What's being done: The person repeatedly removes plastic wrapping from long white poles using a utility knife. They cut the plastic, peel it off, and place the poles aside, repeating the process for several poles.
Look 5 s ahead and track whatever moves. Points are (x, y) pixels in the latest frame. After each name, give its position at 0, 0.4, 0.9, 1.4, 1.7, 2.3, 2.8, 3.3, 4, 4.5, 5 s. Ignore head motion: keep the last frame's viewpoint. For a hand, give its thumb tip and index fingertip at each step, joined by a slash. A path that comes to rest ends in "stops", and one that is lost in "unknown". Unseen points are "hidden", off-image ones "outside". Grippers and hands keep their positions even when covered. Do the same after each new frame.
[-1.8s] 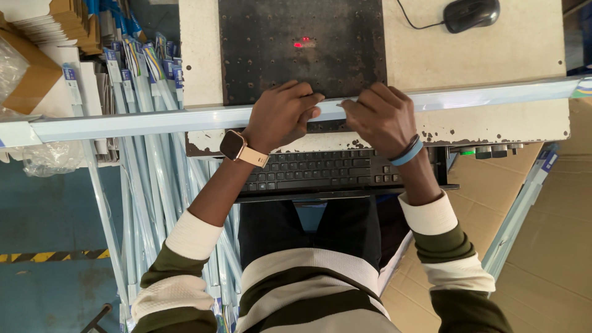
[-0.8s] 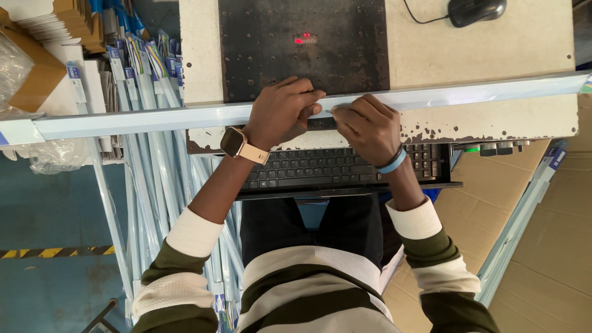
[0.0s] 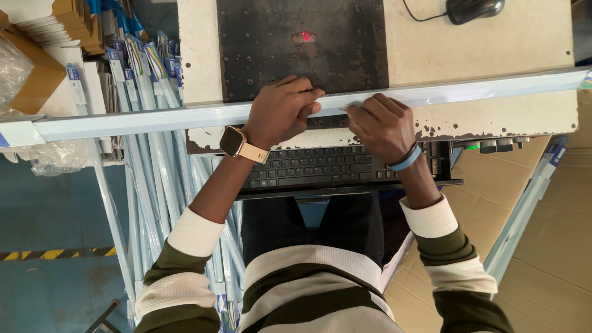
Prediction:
long white plastic-wrapped pole: (298, 108) (298, 107) (302, 102) (307, 102) (306, 102) (306, 102) (308, 101) (308, 102) (309, 103) (304, 102) (302, 102)
yellow utility knife: hidden hidden (363, 133) (359, 129) (357, 121) (362, 129) (362, 128) (367, 124) (374, 117) hidden hidden
left hand: (313, 104)/(321, 95) (313, 104)/(320, 96) (317, 104)/(319, 96) (341, 112)/(343, 93) (337, 109)/(339, 101) (341, 108)/(337, 93) (337, 111)/(336, 104) (336, 107)/(335, 104) (339, 114)/(343, 79) (334, 120)/(324, 92) (334, 120)/(323, 93)
right hand: (351, 112)/(351, 110) (368, 111)/(366, 108) (363, 111)/(368, 99) (355, 107)/(357, 101) (351, 112)/(351, 106) (357, 104)/(358, 99) (357, 103)/(358, 98) (358, 102)/(358, 95) (365, 97)/(363, 95) (339, 96)/(339, 92) (335, 97)/(335, 94)

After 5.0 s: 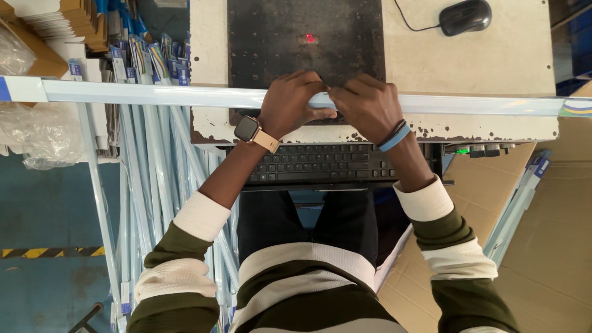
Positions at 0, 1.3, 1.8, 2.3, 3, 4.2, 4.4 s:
yellow utility knife: hidden (374, 100) (374, 98) (374, 99) (372, 101) (365, 100) (369, 113)
right hand: (335, 97)/(335, 93) (359, 95)/(360, 95) (357, 99)/(357, 96) (358, 95)/(359, 94) (360, 95)/(359, 93) (358, 96)/(360, 92) (360, 103)/(359, 100)

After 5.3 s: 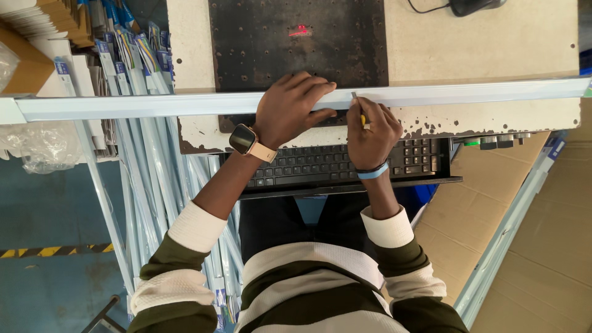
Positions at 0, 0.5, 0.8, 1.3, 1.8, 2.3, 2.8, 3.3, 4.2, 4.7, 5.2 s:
yellow utility knife: (362, 115) (359, 119) (359, 122) (366, 122) hidden hidden hidden hidden (371, 101) (365, 113) (388, 95)
left hand: (333, 118)/(331, 86) (333, 116)/(331, 85) (333, 116)/(330, 84) (334, 116)/(330, 85) (332, 117)/(332, 84) (330, 118)/(333, 84) (332, 119)/(334, 84) (331, 117)/(331, 84) (327, 91)/(338, 90) (327, 97)/(334, 92) (327, 91)/(332, 88)
right hand: (355, 101)/(356, 97) (353, 105)/(355, 103) (353, 107)/(355, 106) (357, 107)/(358, 103) (334, 106)/(332, 99) (331, 107)/(331, 102) (353, 106)/(351, 103) (362, 104)/(363, 101) (365, 91)/(366, 88) (355, 103)/(356, 99) (378, 77)/(380, 72)

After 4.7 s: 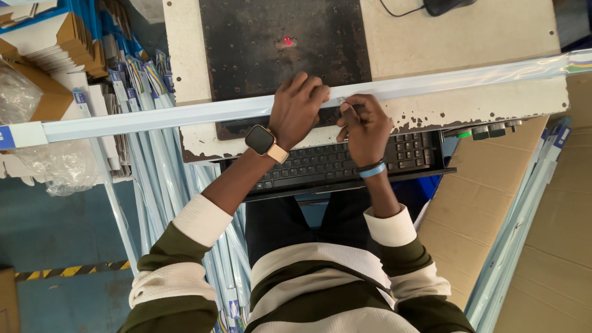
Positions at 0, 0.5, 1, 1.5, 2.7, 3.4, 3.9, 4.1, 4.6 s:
yellow utility knife: (353, 113) (373, 94) (369, 91) (346, 110) (349, 99) (350, 91) (354, 97) (354, 91) (361, 80)
left hand: (317, 101)/(322, 96) (316, 95)/(321, 92) (319, 94)/(321, 89) (318, 96)/(319, 95) (327, 99)/(324, 88) (307, 94)/(309, 91) (308, 95)/(309, 91) (309, 93)/(309, 91) (331, 88)/(344, 78)
right hand: (343, 104)/(345, 101) (362, 78)/(363, 74) (358, 75)/(358, 67) (340, 104)/(341, 91) (333, 90)/(335, 80) (334, 89)/(342, 87) (338, 92)/(349, 103) (336, 85)/(347, 95) (341, 76)/(353, 75)

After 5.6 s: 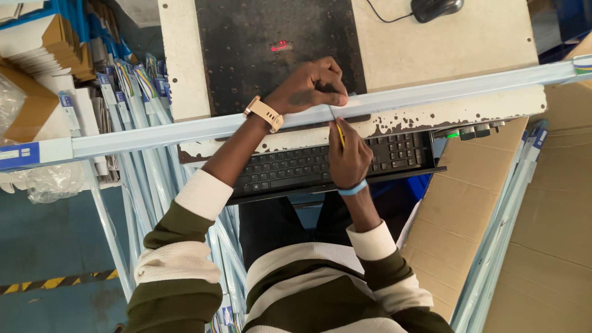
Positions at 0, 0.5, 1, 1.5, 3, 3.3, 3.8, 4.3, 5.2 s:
long white plastic-wrapped pole: (310, 111) (308, 110) (309, 111) (313, 110) (270, 42) stops
yellow utility knife: (339, 130) (334, 130) (333, 128) (332, 128) (342, 37) (344, 35) (380, 89) (387, 91) (387, 91)
left hand: (344, 106)/(342, 99) (346, 107)/(343, 99) (346, 105)/(341, 100) (344, 105)/(340, 98) (265, 61)/(256, 36) (287, 60)/(271, 34) (284, 55)/(272, 33) (283, 58)/(270, 35) (288, 57)/(271, 36)
right hand: (333, 125)/(341, 120) (332, 124)/(338, 112) (329, 124)/(336, 110) (328, 122)/(334, 108) (325, 50)/(340, 32) (324, 51)/(340, 30) (391, 89)/(379, 72) (312, 51)/(321, 25) (350, 155)/(356, 149)

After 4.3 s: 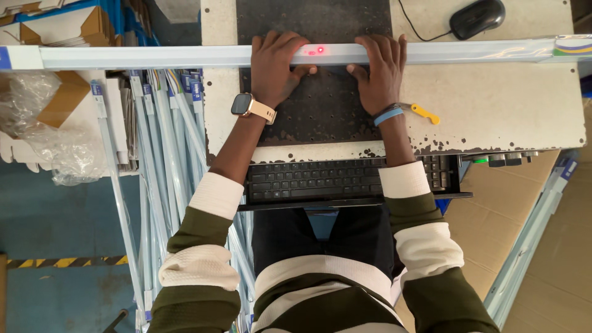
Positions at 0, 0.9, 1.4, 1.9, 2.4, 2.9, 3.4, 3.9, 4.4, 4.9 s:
right hand: (345, 64)/(357, 39) (373, 171)/(380, 166) (374, 183)/(377, 172) (374, 183)/(377, 172) (374, 183)/(381, 167) (374, 182)/(380, 168) (376, 181)/(379, 168) (376, 181)/(380, 167) (377, 180)/(381, 166) (377, 179)/(385, 163)

